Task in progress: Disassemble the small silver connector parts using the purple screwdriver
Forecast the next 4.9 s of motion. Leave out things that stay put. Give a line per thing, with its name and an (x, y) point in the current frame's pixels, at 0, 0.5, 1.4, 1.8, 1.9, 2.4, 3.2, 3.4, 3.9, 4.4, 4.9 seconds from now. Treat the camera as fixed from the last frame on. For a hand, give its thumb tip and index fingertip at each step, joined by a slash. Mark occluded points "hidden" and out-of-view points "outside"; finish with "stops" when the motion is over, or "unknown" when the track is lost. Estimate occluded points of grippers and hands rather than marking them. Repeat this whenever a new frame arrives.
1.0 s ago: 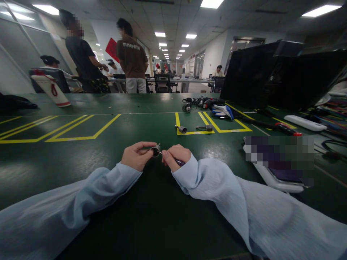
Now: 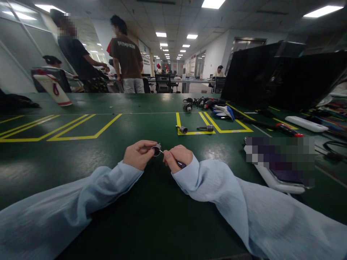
silver cylindrical connector: (156, 150) (156, 150) (157, 141) (160, 144) (160, 145) (159, 149) (158, 150) (159, 149) (156, 149) (157, 149) (159, 149)
purple screwdriver: (176, 160) (176, 161) (173, 145) (181, 149) (180, 149) (172, 148) stops
left hand: (157, 149)/(156, 145) (157, 149)/(156, 146) (168, 146)/(161, 142) (167, 147)/(163, 146) (167, 148)/(164, 147) (167, 151)/(163, 151) (165, 151)/(162, 152) (165, 150)/(162, 151) (161, 150)/(160, 151) (163, 149)/(160, 150) (165, 149)/(161, 151)
right hand: (164, 154)/(164, 165) (164, 154)/(164, 165) (176, 138)/(174, 145) (171, 145)/(170, 149) (170, 146)/(170, 150) (174, 145)/(172, 149) (174, 145)/(170, 148) (174, 145)/(170, 148) (170, 146)/(168, 147) (172, 146)/(169, 149) (173, 146)/(168, 150)

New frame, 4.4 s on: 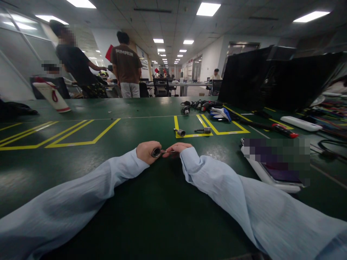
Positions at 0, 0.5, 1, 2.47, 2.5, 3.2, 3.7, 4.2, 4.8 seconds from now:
silver cylindrical connector: (156, 152) (158, 152) (155, 151) (156, 141) (155, 140) (157, 136) (155, 135) (154, 134) (153, 131)
purple screwdriver: (171, 152) (171, 151) (171, 150) (174, 128) (173, 127) (171, 125) (169, 124) (169, 125) (168, 121)
left hand: (162, 152)/(159, 153) (163, 152)/(160, 154) (162, 152)/(159, 153) (162, 141)/(161, 142) (162, 141)/(161, 142) (161, 136)/(161, 137) (159, 135)/(159, 136) (159, 133)/(158, 135) (157, 131)/(156, 133)
right hand: (170, 149)/(167, 152) (171, 149)/(166, 153) (170, 148)/(168, 149) (159, 124)/(165, 133) (158, 124)/(164, 133) (158, 124)/(160, 131) (156, 123)/(159, 131) (157, 122)/(159, 130) (158, 116)/(157, 125)

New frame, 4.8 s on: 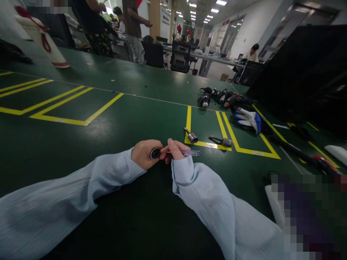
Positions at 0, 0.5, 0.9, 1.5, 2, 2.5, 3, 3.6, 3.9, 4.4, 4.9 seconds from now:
silver cylindrical connector: (155, 153) (154, 151) (156, 149) (157, 147) (157, 147) (156, 147) (156, 146) (156, 145) (152, 142) stops
purple screwdriver: (184, 152) (183, 150) (186, 150) (184, 150) (185, 145) (184, 150) (184, 144) (182, 153) stops
left hand: (162, 154)/(159, 157) (160, 151)/(159, 154) (162, 150)/(160, 153) (163, 149)/(160, 152) (164, 148)/(161, 151) (165, 149)/(160, 152) (165, 148)/(160, 150) (161, 145)/(159, 148) (161, 144)/(158, 144) stops
right hand: (169, 139)/(163, 152) (167, 137)/(163, 152) (171, 135)/(165, 149) (170, 134)/(165, 148) (172, 133)/(166, 145) (169, 134)/(163, 146) (171, 132)/(164, 143) (166, 136)/(160, 147) stops

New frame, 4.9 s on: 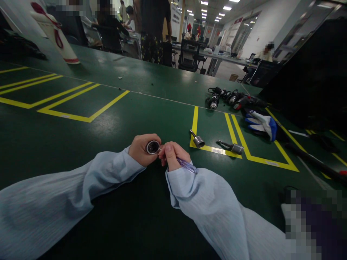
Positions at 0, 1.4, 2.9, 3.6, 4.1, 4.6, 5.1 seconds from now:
silver cylindrical connector: (153, 147) (153, 147) (150, 147) (151, 140) hidden hidden hidden
purple screwdriver: (183, 163) (184, 156) (186, 157) (192, 151) (194, 144) (196, 142) (197, 140)
left hand: (163, 150)/(159, 150) (160, 150)/(157, 151) (162, 150)/(157, 148) (151, 141)/(156, 143) (167, 156)/(161, 152) (169, 162)/(169, 153) (165, 159)/(164, 151)
right hand: (167, 143)/(159, 155) (169, 138)/(163, 152) (170, 140)/(163, 154) (178, 136)/(171, 149) (179, 131)/(177, 146) unknown

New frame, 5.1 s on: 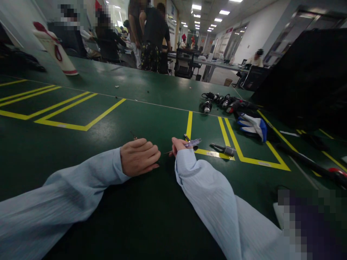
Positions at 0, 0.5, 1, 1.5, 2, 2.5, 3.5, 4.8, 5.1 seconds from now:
silver cylindrical connector: hidden (149, 142) (154, 149) (150, 143) (151, 149) (152, 150) (152, 154) hidden hidden
purple screwdriver: (189, 145) (182, 146) (182, 144) (185, 145) (176, 155) (180, 152) (181, 149) (187, 143) (188, 144)
left hand: (159, 164)/(159, 156) (153, 136)/(156, 137) (151, 148)/(159, 148) (152, 146)/(157, 144) (159, 149)/(155, 151) (158, 151)/(156, 153) (155, 153)/(156, 153) (160, 157)/(158, 163) (152, 160)/(155, 166)
right hand: (173, 137)/(175, 151) (165, 138)/(168, 156) (164, 138)/(168, 156) (171, 134)/(167, 148) (161, 143)/(156, 155) (165, 139)/(159, 153) (164, 139)/(161, 155) (178, 133)/(181, 149) (181, 131)/(181, 148)

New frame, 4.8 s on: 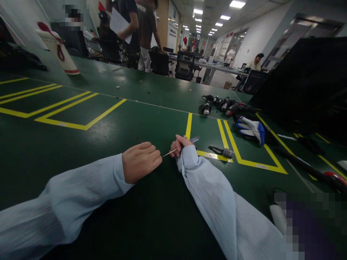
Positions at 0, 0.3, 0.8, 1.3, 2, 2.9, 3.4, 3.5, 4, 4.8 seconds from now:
silver cylindrical connector: hidden hidden (141, 155) (135, 157) (123, 160) (146, 197) (147, 201) (149, 204) (151, 212) (152, 216)
purple screwdriver: (186, 144) (187, 145) (179, 157) (182, 162) outside outside outside outside outside outside
left hand: (158, 158)/(157, 164) (151, 160)/(154, 166) (140, 162)/(146, 151) (150, 172)/(154, 174) (130, 171)/(123, 151) (147, 215)/(152, 189) (147, 218)/(153, 193) (148, 221)/(154, 195) (146, 228)/(156, 199) (154, 221)/(154, 209)
right hand: (177, 134)/(180, 150) (180, 132)/(180, 149) (166, 150)/(166, 152) (172, 153)/(168, 156) outside outside outside outside outside outside

